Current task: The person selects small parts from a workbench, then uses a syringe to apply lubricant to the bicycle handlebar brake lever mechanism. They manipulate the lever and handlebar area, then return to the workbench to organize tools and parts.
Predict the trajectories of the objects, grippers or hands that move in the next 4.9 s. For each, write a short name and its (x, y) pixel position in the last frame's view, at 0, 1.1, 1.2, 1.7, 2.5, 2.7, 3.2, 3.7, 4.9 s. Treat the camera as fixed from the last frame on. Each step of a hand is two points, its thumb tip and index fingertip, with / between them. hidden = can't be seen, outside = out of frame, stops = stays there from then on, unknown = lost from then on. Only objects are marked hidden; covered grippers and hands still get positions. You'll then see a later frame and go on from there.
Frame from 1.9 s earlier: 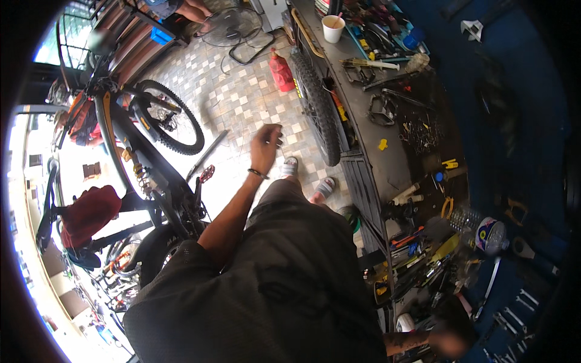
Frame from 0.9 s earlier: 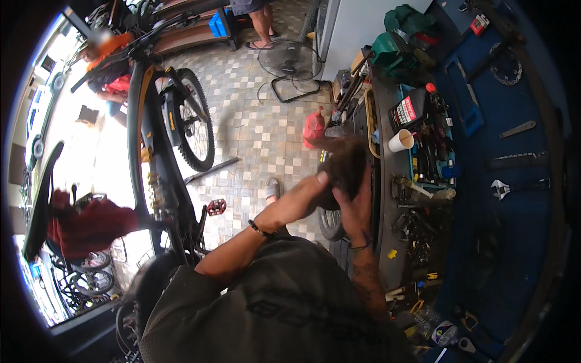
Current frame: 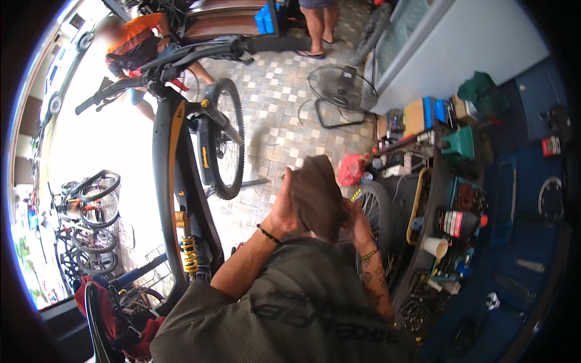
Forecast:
dark brown rag: (318, 195) (212, 63) (212, 63) (220, 60) (212, 100) (220, 94) (228, 97) (220, 93) (244, 119)
black bicycle handlebar: (156, 73) (166, 56) (168, 52) (169, 49) (158, 93) (161, 84) (162, 77) (170, 74) (205, 69)
left hand: (290, 171)/(325, 174) (215, 95)/(221, 79) (216, 93)/(222, 76) (212, 90)/(218, 74) (190, 92)/(198, 87) (190, 85)/(196, 82) (192, 78)/(201, 76) (186, 77)/(195, 74) (232, 101)/(241, 98)
right hand: (356, 198)/(336, 198) (219, 51)/(215, 57) (220, 54)/(216, 60) (234, 46)/(225, 54) (289, 84)/(281, 93) (346, 143)/(338, 145) (377, 217)/(370, 216) (384, 228)/(379, 228) (378, 247)/(376, 246)

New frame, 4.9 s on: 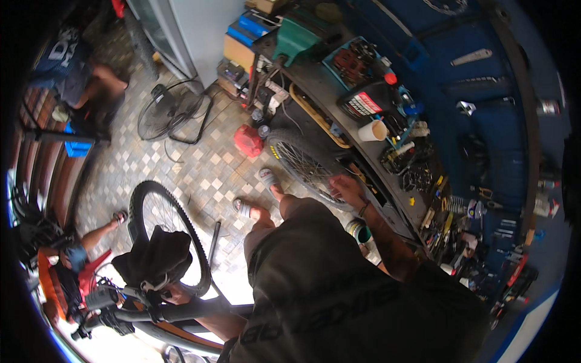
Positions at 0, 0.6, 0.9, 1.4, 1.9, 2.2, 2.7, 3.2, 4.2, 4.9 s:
dark brown rag: (154, 257) (387, 205) (411, 232) (423, 229) (459, 183) (458, 206) (452, 226) (443, 222) stops
black bicycle handlebar: (113, 314) (183, 328) (183, 328) hidden hidden hidden hidden hidden hidden hidden
black rear derailleur: hidden hidden (427, 226) (427, 226) (427, 226) (427, 226) (415, 219) (431, 227) (450, 244) (451, 247)
left hand: (136, 265)/(134, 250) (328, 187)/(324, 187) (368, 173)/(370, 170) (399, 240)/(397, 222) (408, 146)/(389, 133) (411, 181)/(403, 165) (410, 200)/(400, 184) (401, 194)/(394, 180) stops
right hand: (330, 181)/(328, 181) (350, 213)/(346, 199) (401, 230)/(398, 227) (415, 231)/(411, 225) (408, 239)/(407, 237) (418, 237)/(419, 236) (413, 221)/(417, 213) (426, 229)/(433, 223) (443, 247)/(445, 249) (429, 261)/(430, 260)

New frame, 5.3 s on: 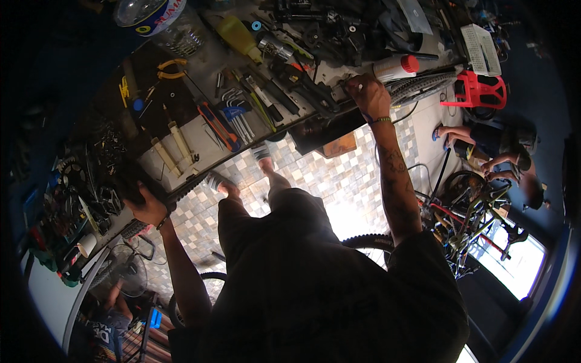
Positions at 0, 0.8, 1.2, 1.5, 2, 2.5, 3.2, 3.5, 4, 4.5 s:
small metal bolt: (350, 83) (353, 88) (357, 108) (359, 115) (359, 125) (343, 104) hidden hidden hidden hidden
orange and blue utility knife: (218, 126) (218, 126) (218, 126) (218, 126) (218, 126) (218, 126) (218, 126) (214, 120) (186, 139) (209, 122)
slim green-handled tool: (261, 110) (261, 110) (261, 110) (261, 110) (261, 110) (261, 110) (261, 110) (265, 100) (272, 90) (257, 87)
left hand: (138, 182)/(127, 190) (138, 181)/(127, 188) (139, 182)/(127, 191) (138, 182)/(126, 193) (138, 182)/(127, 191) (138, 183)/(127, 189) (155, 172)/(147, 166) (234, 127)/(202, 111) (186, 147)/(183, 132) (222, 136)/(206, 130)
right hand: (350, 87)/(350, 83) (356, 91)/(353, 86) (359, 112)/(357, 103) (360, 120)/(360, 110) (355, 132)/(363, 121) (349, 104)/(348, 97) (296, 111)/(299, 103) (282, 118)/(284, 101) (289, 106)/(292, 101) (262, 115)/(266, 102)

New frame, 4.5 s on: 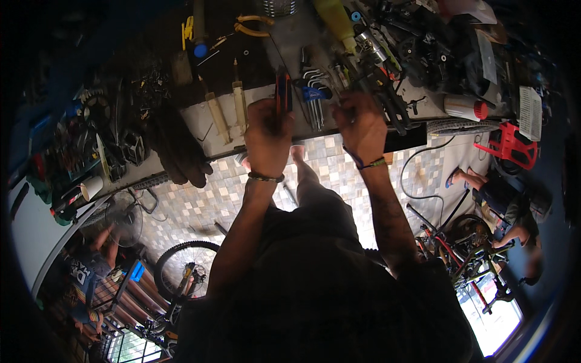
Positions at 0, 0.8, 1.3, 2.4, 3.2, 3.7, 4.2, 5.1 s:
orange and blue utility knife: (282, 95) (292, 107) stops
yellow squeeze bottle: (336, 23) (336, 23) (336, 23) (330, 12) (415, 32) (410, 31) (411, 32) (412, 37)
small round blue cap: (200, 51) (200, 51) (200, 51) (200, 51) (200, 51) (200, 51) (200, 51) (216, 47)
slim green-handled tool: (343, 77) (342, 92) (338, 99) stops
left hand: (288, 114)/(273, 102) (289, 124)/(281, 110) (283, 124)/(278, 111) (182, 137)/(174, 129) (183, 139)/(175, 127) (183, 139)/(176, 128) (186, 140)/(175, 129) (190, 140)/(178, 130)
right hand: (337, 107)/(345, 95) (344, 107)/(351, 96) (355, 95)/(363, 78) (329, 33)/(347, 13) (414, 46)/(428, 33) (410, 50)/(423, 34) (410, 50)/(421, 35) (218, 58)/(206, 51)

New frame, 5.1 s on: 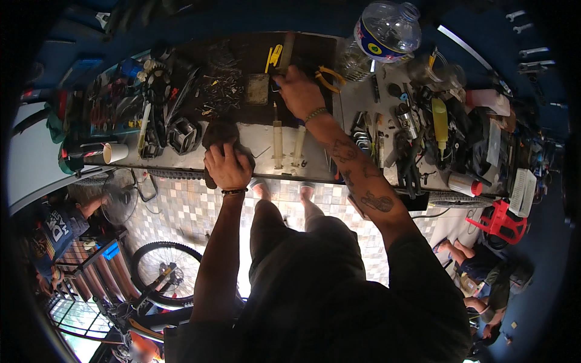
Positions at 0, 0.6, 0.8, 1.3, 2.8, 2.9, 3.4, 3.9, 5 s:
small round blue cap: (292, 82) (300, 84) (300, 86) (301, 93) stops
black workbench drawer: (399, 200) (399, 200) (399, 200) (399, 200) (399, 200) (399, 200) (396, 192) (396, 202) (391, 208)
left hand: (239, 152)/(231, 139) (241, 152)/(232, 141) (240, 151)/(232, 140) (241, 152)/(232, 140) (227, 146)/(220, 133) (217, 145)/(212, 132) (221, 134)/(213, 123) (211, 135)/(199, 125) (210, 136)/(195, 129)
right hand: (285, 91)/(278, 80) (299, 85)/(300, 76) (297, 95)/(296, 88) (293, 92)/(298, 85) (327, 195)/(323, 194) (329, 189)/(324, 188) (383, 195)/(382, 196) (372, 218)/(374, 211) (368, 236)/(368, 230)

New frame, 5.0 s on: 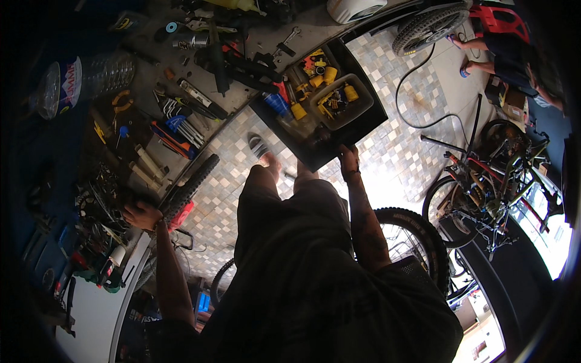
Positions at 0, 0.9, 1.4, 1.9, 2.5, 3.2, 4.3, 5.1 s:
left hand: (136, 199)/(128, 203) (139, 201)/(131, 201) (142, 198)/(132, 197) (142, 197)/(133, 193) stops
right hand: (338, 145)/(338, 136) (350, 150)/(342, 146) (327, 178)/(335, 176) (324, 179)/(335, 180) (334, 185)/(335, 183) (335, 176)/(340, 179) (340, 190)/(338, 184) (327, 185)/(326, 182)

